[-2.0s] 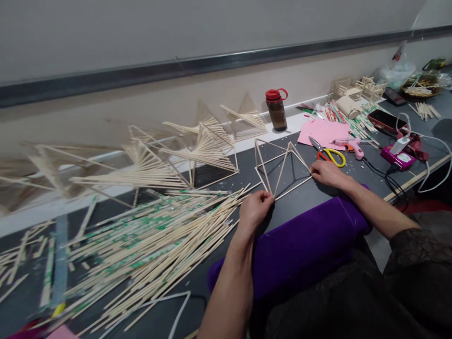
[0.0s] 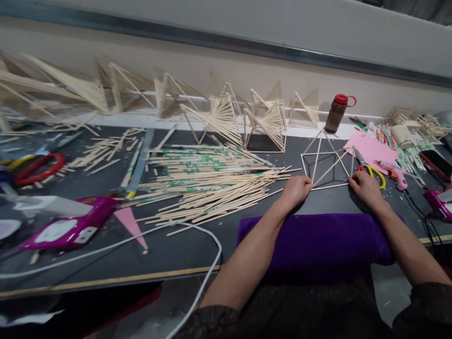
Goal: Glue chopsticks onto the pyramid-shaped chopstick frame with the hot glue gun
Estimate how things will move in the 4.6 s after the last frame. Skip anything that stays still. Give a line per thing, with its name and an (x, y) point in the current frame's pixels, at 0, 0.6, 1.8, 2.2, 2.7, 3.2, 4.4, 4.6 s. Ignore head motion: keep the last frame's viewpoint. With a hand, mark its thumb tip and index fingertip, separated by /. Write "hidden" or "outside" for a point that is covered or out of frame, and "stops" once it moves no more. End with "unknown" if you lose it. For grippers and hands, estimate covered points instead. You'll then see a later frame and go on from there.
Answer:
pyramid-shaped chopstick frame: (327, 163) (328, 161) (331, 162) (327, 162) (329, 161) (329, 160) (330, 158) (331, 155)
left hand: (310, 185)/(312, 187) (310, 185)/(313, 186) (312, 185)/(313, 184) (311, 184)/(310, 185) (310, 183)/(309, 186) (312, 183)/(310, 180) (310, 179)/(312, 176) (308, 175)/(310, 171)

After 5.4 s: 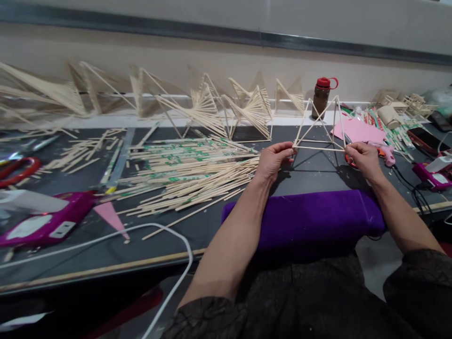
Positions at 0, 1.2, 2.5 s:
pyramid-shaped chopstick frame: (320, 130) (317, 145) (321, 145)
left hand: (294, 151)/(293, 146) (292, 165)/(295, 168) (298, 161)/(292, 171)
right hand: (346, 149)/(345, 152) (340, 163)/(338, 164) (339, 164)/(339, 164)

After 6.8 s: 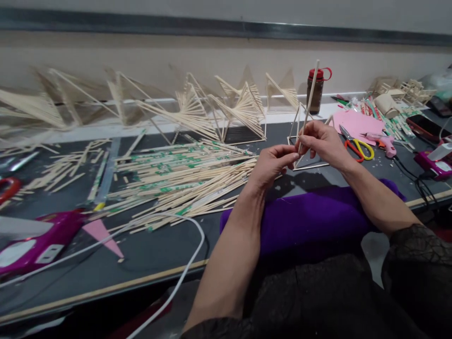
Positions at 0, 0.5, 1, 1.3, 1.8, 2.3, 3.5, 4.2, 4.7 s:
single wooden chopstick: (308, 109) (309, 122) (302, 127) (301, 129) (299, 132) (298, 134) (298, 136) stops
left hand: (302, 157)/(299, 155) (303, 162)/(300, 163) (303, 159)/(299, 162) (298, 161)/(296, 162) (294, 166)/(296, 164) (297, 168)/(296, 169) (297, 171)/(295, 172) stops
right hand: (298, 139)/(300, 139) (313, 97)/(312, 89) (308, 85)/(309, 86) (309, 85)/(306, 89) (304, 99)/(302, 105) (302, 100)/(295, 105) (301, 101)/(296, 105) (311, 107)/(304, 110) (307, 107)/(302, 115)

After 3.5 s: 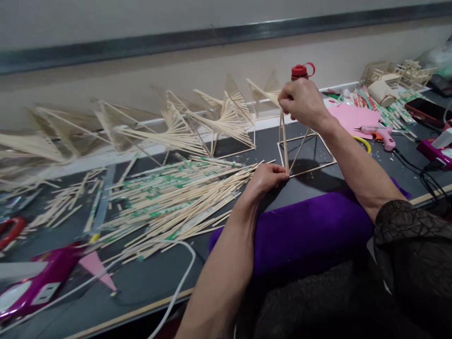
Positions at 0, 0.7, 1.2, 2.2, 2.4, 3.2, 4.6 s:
left hand: (289, 177)/(287, 178) (288, 178)/(288, 178) (289, 178)/(288, 179) (290, 177)/(289, 178) (290, 178)/(289, 180) (290, 178)/(289, 179) (272, 155)/(268, 158)
right hand: (281, 102)/(276, 106) (294, 107)/(288, 110) (290, 107)/(286, 116) (290, 106)/(286, 112) (289, 107)/(287, 113) (289, 107)/(288, 113) (286, 96)/(289, 98)

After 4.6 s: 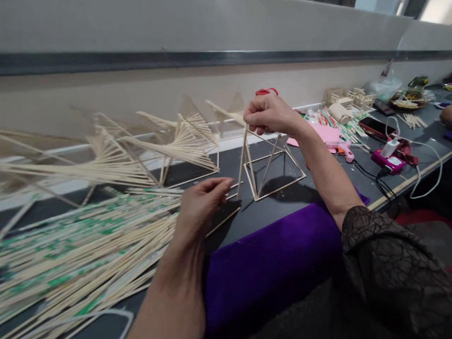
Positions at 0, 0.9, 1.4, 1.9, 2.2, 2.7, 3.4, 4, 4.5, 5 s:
single wooden chopstick: (242, 162) (256, 189) (257, 189) (256, 190) (257, 190) (250, 189) (257, 188) stops
pink hot glue gun: (342, 147) (342, 147) (342, 147) (341, 145) (353, 125) (277, 111) (267, 137) (258, 138) stops
left hand: (236, 181)/(233, 183) (267, 193)/(269, 189) (268, 192)/(269, 190) (266, 192)/(269, 189) (267, 192)/(269, 190) (259, 188)/(264, 187) (264, 191)/(273, 188) stops
right hand: (245, 122)/(248, 124) (352, 146)/(352, 151) (350, 154)/(353, 154) (348, 144)/(350, 149) (354, 131)/(355, 134) (300, 133)/(296, 126) (291, 140)/(292, 149) (289, 142)/(291, 148) (290, 141)/(294, 149) (289, 142)/(294, 151)

